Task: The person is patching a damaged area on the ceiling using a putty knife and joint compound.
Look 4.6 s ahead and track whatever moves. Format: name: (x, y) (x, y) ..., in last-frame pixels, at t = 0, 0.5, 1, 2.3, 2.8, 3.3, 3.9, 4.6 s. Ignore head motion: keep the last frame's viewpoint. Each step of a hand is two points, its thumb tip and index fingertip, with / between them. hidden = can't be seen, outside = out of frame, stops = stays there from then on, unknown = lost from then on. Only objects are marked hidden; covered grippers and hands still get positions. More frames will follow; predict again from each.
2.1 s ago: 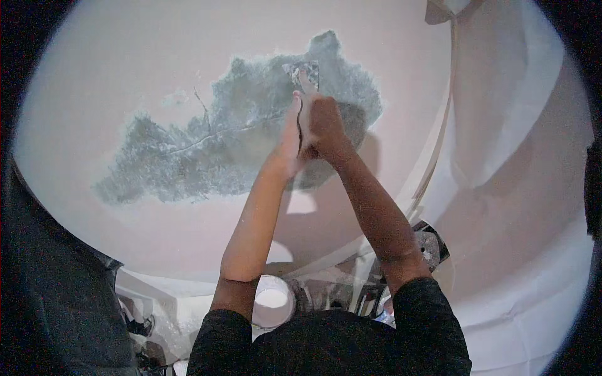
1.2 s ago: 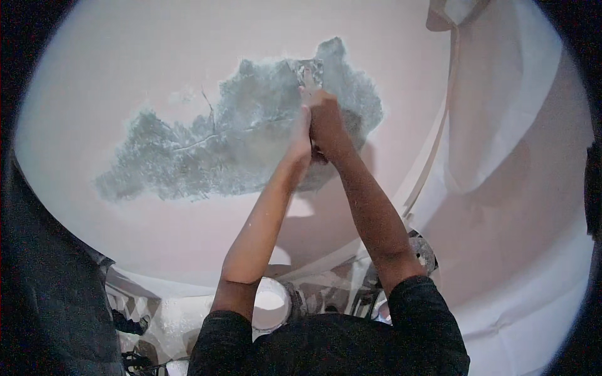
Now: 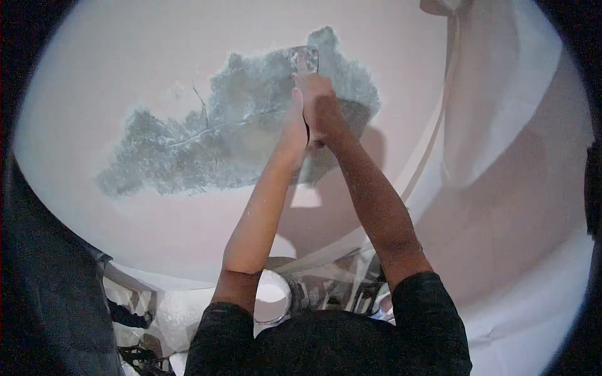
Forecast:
putty knife with orange handle: (308, 81) (301, 82) (294, 85) (308, 90) (306, 84) (304, 86) (310, 85) (323, 80)
left hand: (293, 91)/(320, 93) (285, 91)/(313, 94) (277, 96)/(307, 101) (299, 68)/(300, 77) (294, 63)/(299, 75) (296, 67)/(293, 81) (307, 68)/(297, 83) (311, 74)/(316, 87)
right hand: (297, 92)/(298, 73) (290, 87)/(292, 68) (282, 85)/(286, 80) (317, 116)/(314, 100) (296, 107)/(301, 97) (298, 98)/(303, 82) (306, 94)/(307, 86) (322, 102)/(321, 89)

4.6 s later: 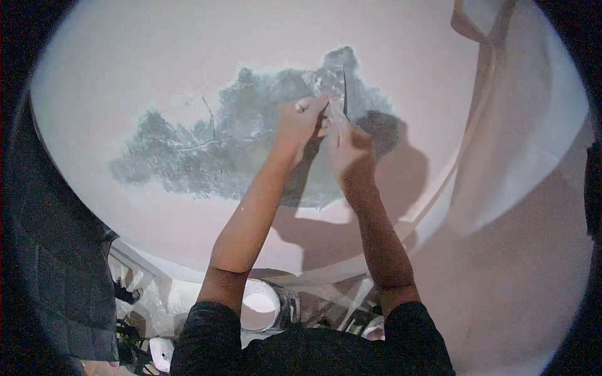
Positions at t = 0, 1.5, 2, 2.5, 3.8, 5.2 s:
putty knife with orange handle: (336, 105) (310, 113) (316, 175) (300, 199) (290, 197) (157, 197)
left hand: (323, 96)/(328, 112) (243, 142)/(256, 151) (272, 185)/(283, 185) (300, 210)/(297, 214) (278, 208)/(284, 211) (156, 274)/(157, 272)
right hand: (331, 129)/(332, 115) (298, 116)/(305, 121) (303, 180)/(318, 150) (292, 224)/(310, 204) (288, 228)/(288, 212) (157, 204)/(157, 204)

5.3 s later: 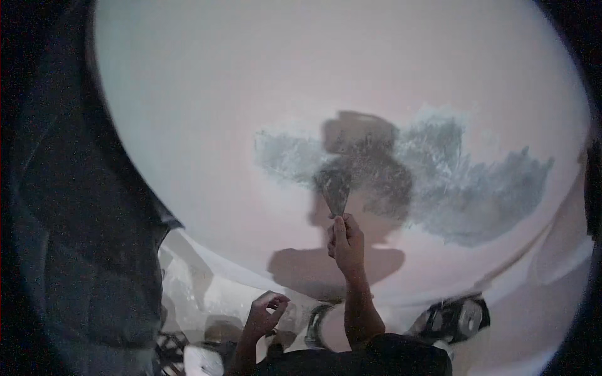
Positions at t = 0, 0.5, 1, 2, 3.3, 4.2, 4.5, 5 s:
putty knife with orange handle: (338, 212) (328, 196) (329, 179) (329, 180) (321, 179) (310, 175) stops
left hand: (286, 305)/(285, 301) (301, 203)/(316, 205) (321, 194)/(328, 196) (320, 186)/(329, 191) (311, 182)/(321, 191) (302, 179)/(314, 185) stops
right hand: (338, 219)/(331, 221) (331, 194)/(323, 203) (324, 190)/(314, 195) (328, 190)/(315, 193) (323, 187)/(310, 188) (314, 183)/(302, 186) (310, 182)/(296, 183) (308, 178)/(295, 186)

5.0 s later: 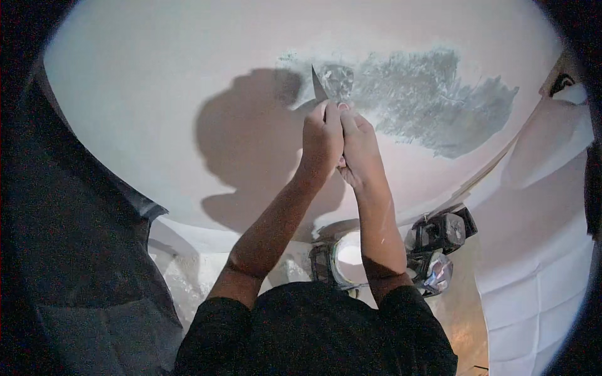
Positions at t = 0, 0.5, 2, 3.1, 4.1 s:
putty knife with orange handle: (340, 102) (340, 102) (402, 217) (445, 199) (507, 108)
left hand: (335, 105)/(339, 113) (334, 109)/(339, 116) (404, 225)/(406, 226) (446, 207)/(443, 211) (506, 111)/(507, 122)
right hand: (345, 101)/(329, 113) (345, 109)/(324, 119) (409, 253)/(406, 244) (453, 213)/(445, 207) (510, 115)/(499, 111)

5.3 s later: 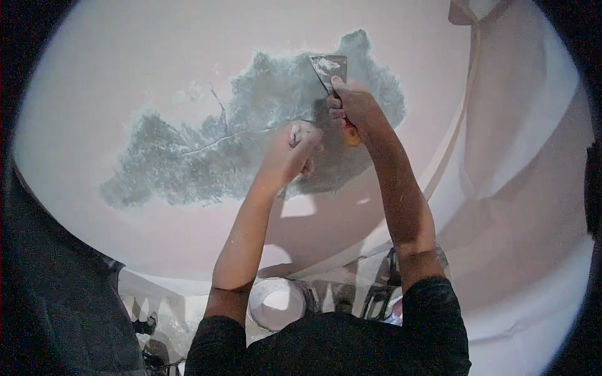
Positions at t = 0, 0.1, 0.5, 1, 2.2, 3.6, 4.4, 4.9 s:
putty knife with orange handle: (338, 95) (343, 95) (347, 91) (352, 95) (354, 95) (339, 90) (338, 89) (335, 107)
left hand: (318, 130)/(316, 140) (333, 127)/(333, 138) (347, 117)/(353, 143) (362, 124)/(361, 141) (358, 186)/(368, 195) (345, 87)/(356, 97) (336, 90)/(354, 98) (324, 108)/(341, 108)
right hand: (333, 79)/(336, 94) (337, 77)/(339, 92) (342, 78)/(344, 92) (343, 74)/(342, 95) (353, 79)/(355, 96) (331, 68)/(334, 88) (326, 72)/(334, 83) (328, 88)/(329, 95)

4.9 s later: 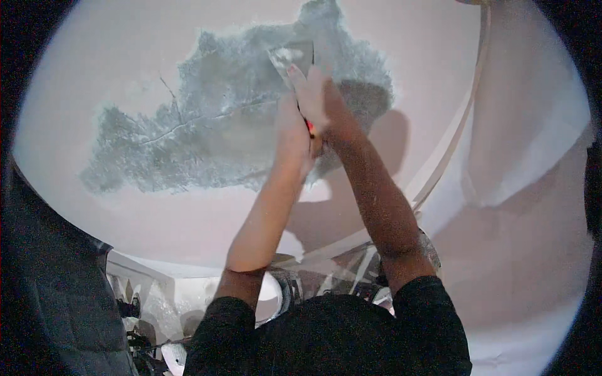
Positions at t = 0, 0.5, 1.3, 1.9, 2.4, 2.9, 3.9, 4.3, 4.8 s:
putty knife with orange handle: (300, 90) (322, 186) (330, 204) (277, 213) (236, 137) (218, 144) (207, 146) (212, 147) (209, 150)
left hand: (287, 90)/(310, 91) (326, 197)/(321, 191) (328, 214)/(324, 206) (276, 218)/(275, 210) (241, 157)/(242, 149) (203, 165)/(212, 154) (199, 146)/(217, 151) stops
right hand: (289, 67)/(296, 76) (317, 180)/(317, 175) (325, 204)/(328, 198) (272, 206)/(275, 205) (227, 140)/(238, 132) (202, 140)/(213, 141) (198, 127)/(211, 139) (204, 130)/(216, 143) (203, 128)/(218, 140)

